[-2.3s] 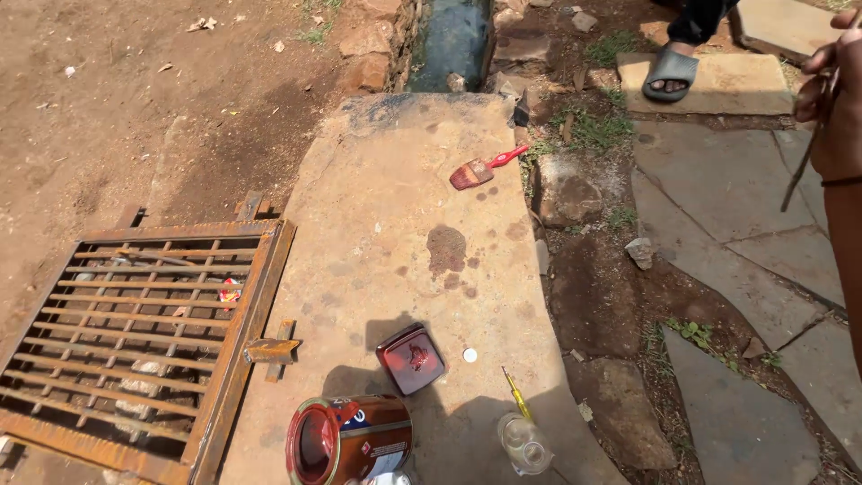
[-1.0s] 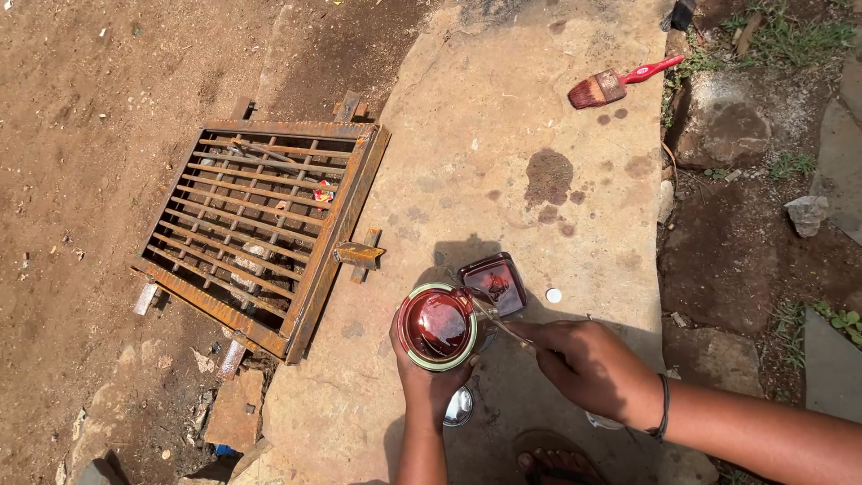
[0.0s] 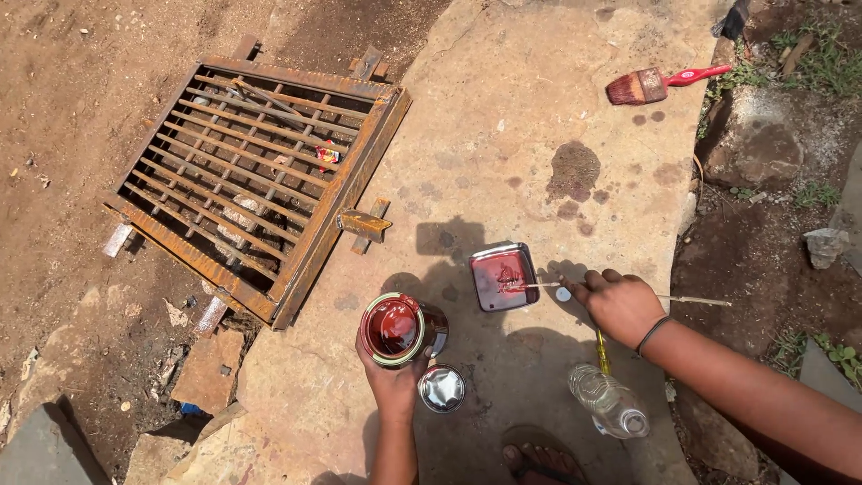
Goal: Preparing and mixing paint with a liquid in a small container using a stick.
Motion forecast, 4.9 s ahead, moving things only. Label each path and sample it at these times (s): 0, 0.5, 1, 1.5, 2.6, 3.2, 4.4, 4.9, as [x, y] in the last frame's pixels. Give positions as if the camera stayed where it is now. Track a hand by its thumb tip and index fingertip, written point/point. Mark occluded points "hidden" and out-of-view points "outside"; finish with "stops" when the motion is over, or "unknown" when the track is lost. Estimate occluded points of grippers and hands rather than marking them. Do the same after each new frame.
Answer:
thin wooden stick: [620, 292] [648, 292] [634, 299] [621, 295] [620, 286] [621, 298] [629, 326] [623, 320]
small square mixing container: [504, 278] [504, 278] [504, 278] [504, 278] [508, 288] [512, 299] [517, 315] [517, 319]
left hand: [431, 348]/[371, 320] [422, 339]/[361, 317] [418, 346]/[362, 325] [428, 354]/[375, 328] [493, 317]/[497, 323] [506, 330]/[484, 338] [514, 348]/[492, 353] [514, 353]/[491, 359]
right hand: [597, 303]/[569, 279] [619, 299]/[589, 274] [610, 310]/[595, 292] [598, 303]/[587, 292] [582, 293]/[570, 277] [576, 308]/[564, 295] [581, 333]/[569, 320] [569, 319]/[565, 310]

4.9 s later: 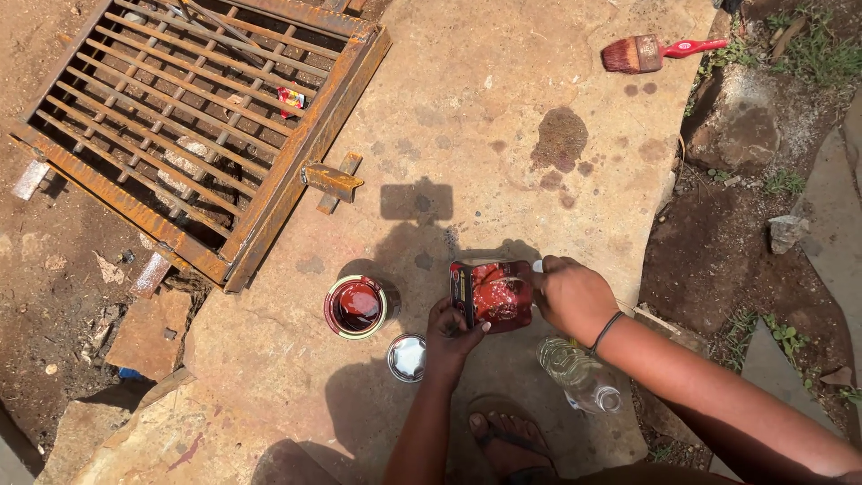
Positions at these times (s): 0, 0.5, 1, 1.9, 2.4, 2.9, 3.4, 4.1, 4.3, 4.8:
right hand: [544, 296]/[540, 286] [557, 309]/[556, 303] [543, 294]/[542, 287] [549, 316]/[536, 304] [545, 305]/[539, 292] [553, 303]/[536, 289] [548, 308]/[540, 298] [550, 298]/[544, 288] [552, 312]/[550, 304] [553, 297]/[542, 286]

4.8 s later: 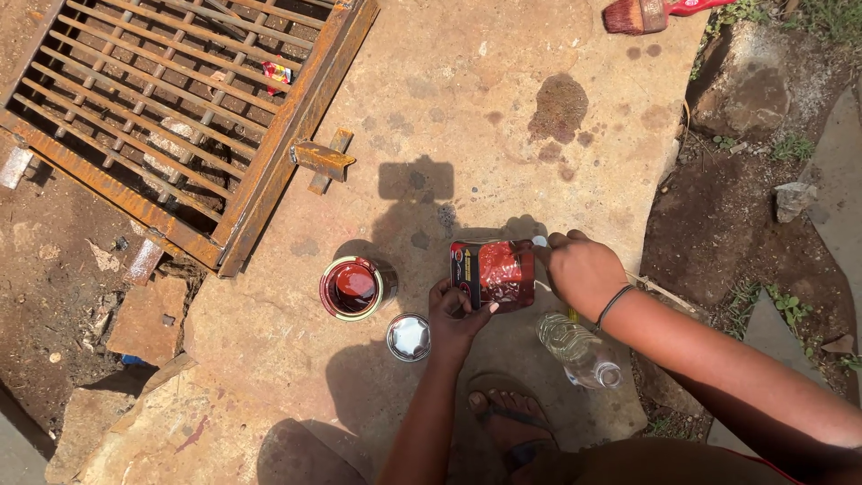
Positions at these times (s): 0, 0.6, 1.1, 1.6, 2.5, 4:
thin wooden stick: [599, 268] [597, 268] [595, 287] [621, 274] [631, 274] [595, 281]
right hand: [557, 274]/[545, 263] [555, 274]/[534, 255] [555, 283]/[547, 272] [568, 282]/[557, 273] [572, 293]/[570, 288] [554, 285]/[540, 274]

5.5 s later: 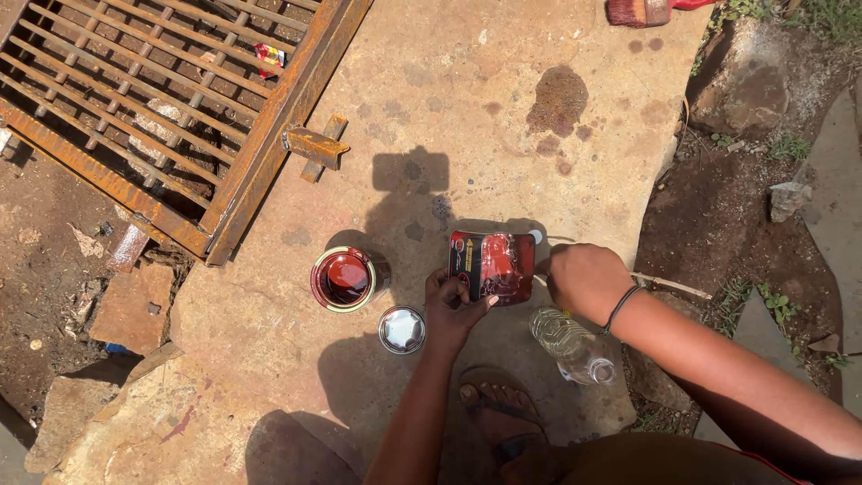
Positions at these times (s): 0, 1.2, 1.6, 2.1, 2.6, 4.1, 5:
thin wooden stick: [606, 275] [613, 267] [600, 277] [615, 260] [596, 280] [615, 265] [611, 269]
right hand: [558, 279]/[563, 272] [563, 278]/[555, 263] [563, 280]/[561, 273] [557, 268]/[547, 260] [548, 287]/[543, 278] [561, 272]/[559, 266] [557, 270]/[545, 257]

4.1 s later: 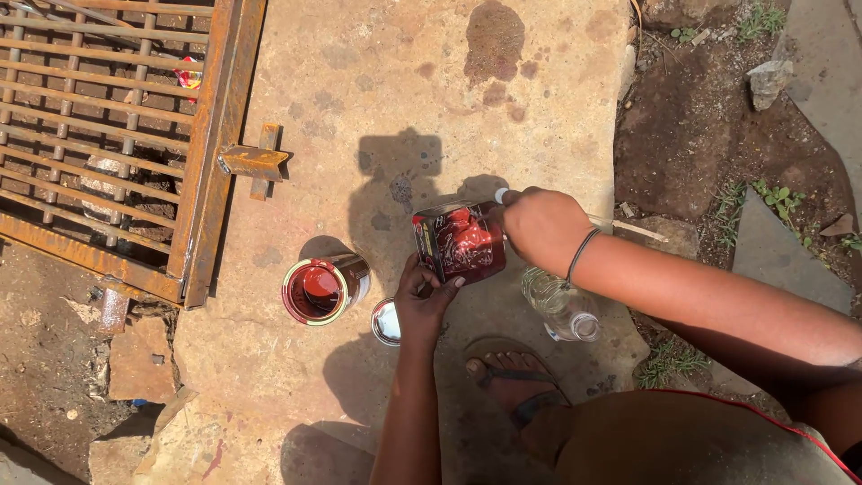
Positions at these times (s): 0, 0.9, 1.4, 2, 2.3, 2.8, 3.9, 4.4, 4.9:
right hand: [520, 238]/[518, 233] [514, 239]/[500, 228] [527, 251]/[526, 244] [525, 247]/[522, 239] [527, 245]/[522, 234] [510, 236]/[502, 224] [525, 248]/[522, 241] [514, 237]/[497, 224] [520, 248]/[517, 240]

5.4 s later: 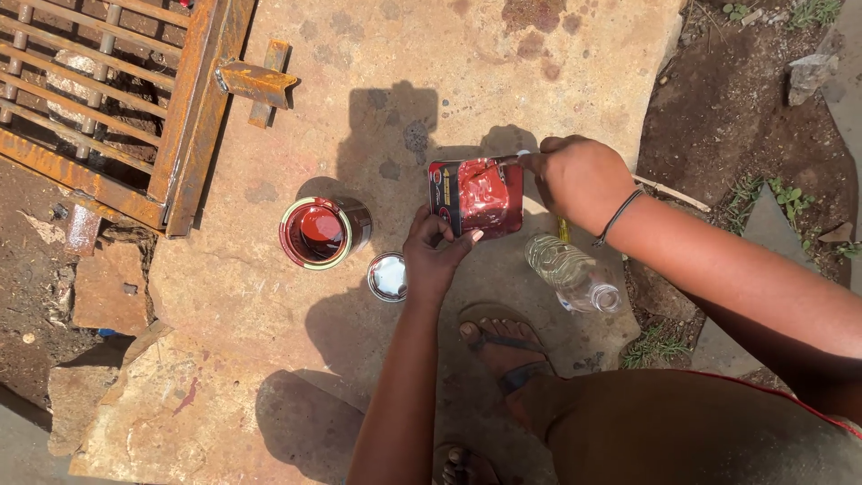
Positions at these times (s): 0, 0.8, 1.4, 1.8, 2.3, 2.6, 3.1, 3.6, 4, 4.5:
thin wooden stick: [602, 171] [598, 203] [599, 205] [587, 204] [603, 192] [601, 188] [591, 182] [586, 198] [599, 174] [588, 180]
left hand: [475, 237]/[448, 246] [475, 236]/[448, 246] [471, 235]/[443, 244] [461, 232]/[439, 237] [459, 236]/[445, 215] [458, 237]/[442, 206] [458, 237]/[442, 210] [460, 236]/[441, 204] [459, 235]/[440, 232] [462, 237]/[436, 240]
right hand: [542, 190]/[529, 178] [541, 216]/[522, 204] [544, 218]/[544, 209] [536, 212]/[522, 196] [541, 215]/[542, 208] [538, 214]/[533, 205] [536, 209]/[530, 200] [529, 211]/[513, 195] [539, 199]/[535, 190] [528, 198]/[515, 186]

